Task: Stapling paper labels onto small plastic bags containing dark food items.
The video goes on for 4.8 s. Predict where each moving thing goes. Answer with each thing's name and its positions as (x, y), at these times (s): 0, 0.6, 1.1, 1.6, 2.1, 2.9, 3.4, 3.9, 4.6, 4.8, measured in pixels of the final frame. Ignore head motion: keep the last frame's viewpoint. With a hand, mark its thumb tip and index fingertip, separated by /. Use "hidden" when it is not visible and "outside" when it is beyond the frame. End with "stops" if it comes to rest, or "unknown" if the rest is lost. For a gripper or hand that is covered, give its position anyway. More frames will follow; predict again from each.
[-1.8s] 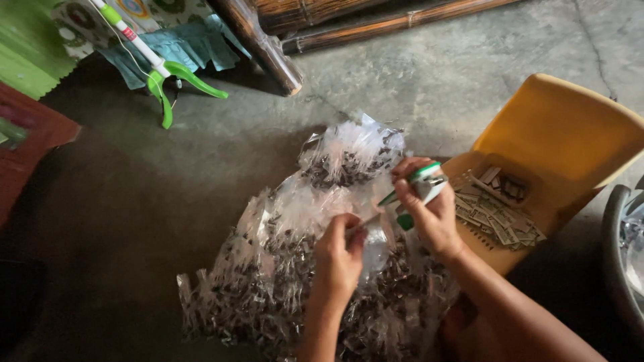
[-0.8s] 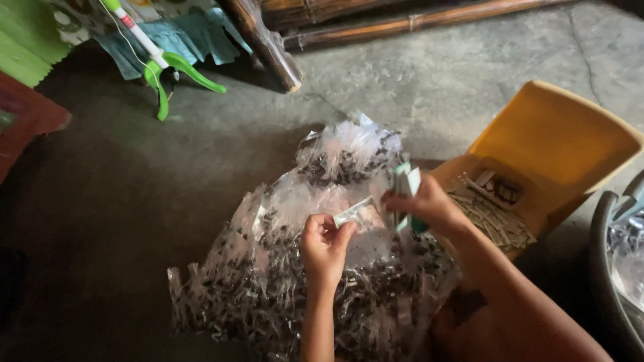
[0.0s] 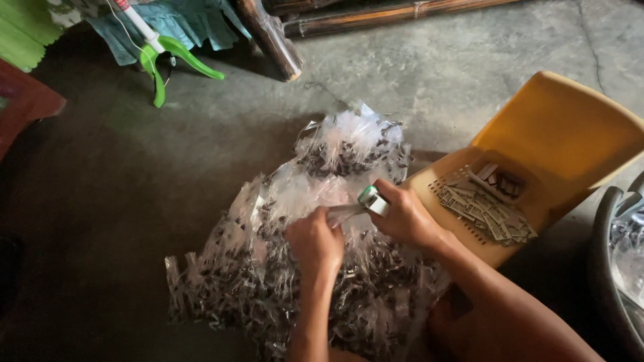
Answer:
green and white stapler: (373, 200) (395, 207) (383, 208) outside (639, 159) (497, 222) (449, 217) (431, 159) (431, 165) (391, 189)
paper label with small plastic bags: (347, 216) (367, 229) (378, 232) (634, 122) outside hidden hidden hidden hidden hidden
paper label with small plastic bags: hidden hidden hidden hidden hidden hidden (433, 228) (394, 170) (397, 184) (372, 204)
left hand: (327, 211)/(330, 215) (367, 230)/(323, 187) (380, 237)/(336, 186) (379, 281)/(374, 261) unknown
right hand: (369, 208)/(370, 201) (381, 214)/(383, 203) (382, 222)/(381, 209) outside outside (498, 234)/(513, 220) (435, 227)/(441, 222) (409, 175)/(414, 161) (415, 177)/(417, 164) (387, 194)/(386, 185)

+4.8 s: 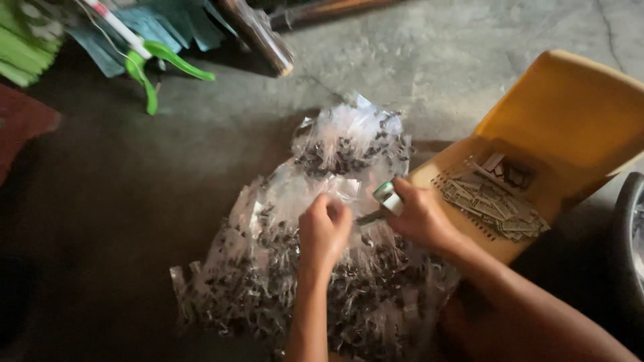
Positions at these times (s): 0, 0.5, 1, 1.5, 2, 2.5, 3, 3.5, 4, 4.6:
green and white stapler: (388, 199) (401, 197) (402, 199) (422, 172) (394, 189) (431, 163) (431, 163) (360, 206) (397, 185) (404, 187)
paper label with small plastic bags: (369, 216) (356, 220) (368, 233) (362, 229) (385, 239) (386, 187) (392, 187) (348, 225) (349, 205) (359, 210)
left hand: (345, 208)/(343, 211) (354, 232)/(326, 207) (361, 228)/(361, 224) (362, 230)/(356, 220) (380, 230)/(374, 223) (362, 211)/(360, 203) (328, 226)/(327, 230) (334, 223)/(333, 229) (324, 228)/(302, 201) (341, 234)/(331, 234)
right hand: (384, 205)/(383, 194) (379, 212)/(382, 197) (380, 223)/(383, 206) (413, 162)/(402, 162) (381, 168)/(386, 186) (404, 182)/(412, 172) (407, 179)/(416, 165) (356, 218)/(362, 202) (368, 198)/(373, 185) (374, 206)/(383, 191)

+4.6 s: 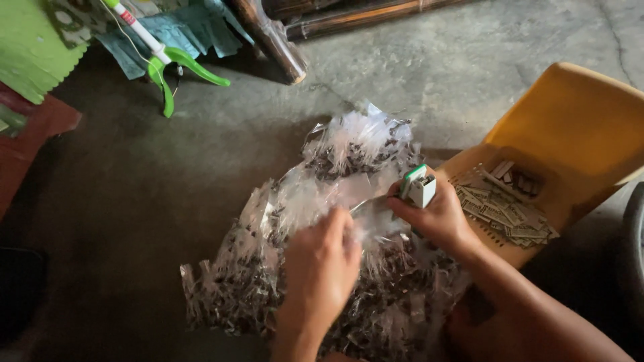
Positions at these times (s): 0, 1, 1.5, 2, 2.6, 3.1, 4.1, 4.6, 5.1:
green and white stapler: (418, 188) (409, 195) (411, 198) (416, 190) (411, 191) (433, 177) (429, 173) (450, 160) (402, 195)
paper label with small plastic bags: (374, 209) (370, 221) (363, 222) (375, 226) (371, 227) (373, 223) (383, 192) (403, 171) (370, 217)
left hand: (356, 231)/(348, 230) (362, 235)/(341, 201) (355, 231)/(342, 212) (367, 231)/(366, 221) (364, 226)/(364, 220) (365, 224)/(359, 223) (371, 193)/(369, 194) (352, 242)/(348, 247) (332, 199)/(327, 204)
right hand: (388, 206)/(397, 192) (384, 216)/(390, 201) (385, 219)/(391, 204) (388, 212)/(393, 198) (384, 214)/(388, 200) (403, 179)/(408, 165) (406, 183)/(408, 170) (424, 171)/(433, 161) (392, 208)/(391, 195)

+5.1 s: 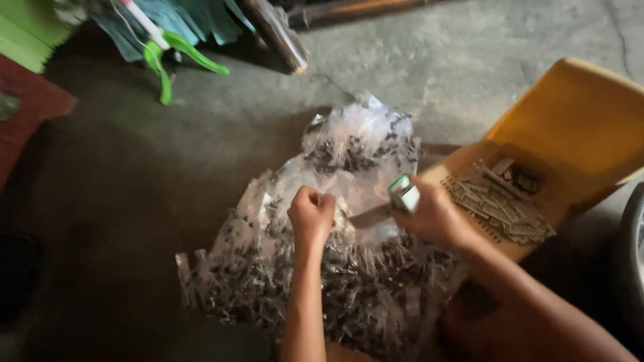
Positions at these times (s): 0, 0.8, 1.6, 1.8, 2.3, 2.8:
green and white stapler: (404, 195) (415, 187) (404, 180) (408, 180) (417, 181) (403, 191)
paper label with small plastic bags: (370, 217) (378, 214) (381, 236) (387, 240) (367, 220) (359, 203)
left hand: (332, 197)/(326, 203) (376, 220)/(376, 212) (390, 229)/(381, 219) (379, 229)/(374, 224) (360, 217)/(354, 219) (362, 214)/(340, 201)
right hand: (394, 209)/(393, 195) (391, 213)/(395, 196) (389, 163)/(398, 180) (393, 165)/(396, 178) (396, 185)/(400, 182) (383, 207)/(386, 190)

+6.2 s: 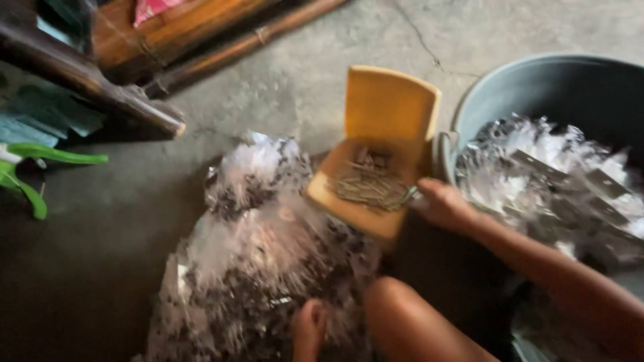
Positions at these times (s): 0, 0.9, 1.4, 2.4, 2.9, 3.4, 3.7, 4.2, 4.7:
green and white stapler: (415, 196) (335, 173) (272, 200) (269, 212) (262, 221) (266, 229) (282, 199) (272, 209) (287, 183)
paper label with small plastic bags: hidden (320, 193) (248, 228) (256, 236) (231, 251) (237, 267) (241, 266) (273, 259) (266, 209)
left hand: (326, 306)/(321, 302) (299, 261)/(280, 247) (250, 238)/(250, 224) (234, 246)/(224, 256) (241, 281)/(208, 277) (241, 278)/(231, 265) (244, 262)/(233, 259) (270, 252)/(259, 251) (257, 233)/(253, 235)
right hand: (436, 195)/(449, 200) (322, 193)/(329, 175) (260, 217)/(262, 198) (266, 222)/(260, 210) (250, 243)/(249, 225) (255, 259)/(252, 239) (269, 188)/(267, 190) (253, 203)/(268, 210) (274, 201)/(276, 183)

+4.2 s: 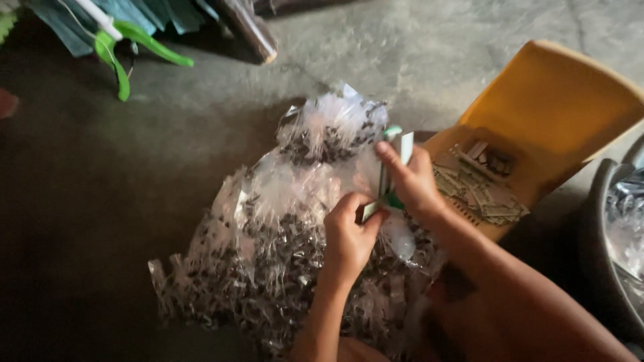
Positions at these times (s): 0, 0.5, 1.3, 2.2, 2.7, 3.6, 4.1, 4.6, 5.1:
green and white stapler: (394, 163) (413, 141) (380, 167) (387, 176) (394, 172) (413, 156) (432, 145) (391, 161) (381, 172)
paper label with small plastic bags: (380, 217) (376, 161) (355, 187) (346, 204) (352, 207) (362, 182) (390, 155) (357, 185) (341, 189)
left hand: (381, 208)/(371, 203) (338, 185)/(334, 185) (317, 191)/(317, 186) (328, 222)/(314, 212) (351, 224)/(344, 205) (351, 186)/(351, 187) (312, 203)/(298, 205) (302, 189)/(297, 187) (345, 209)/(335, 200)
right hand: (380, 149)/(386, 163) (390, 155)/(397, 137) (370, 182)/(383, 167) (365, 195)/(371, 177) (369, 196)/(368, 183) (391, 165)/(394, 145) (409, 157)/(414, 146) (380, 178)/(381, 163) (360, 185)/(369, 170)

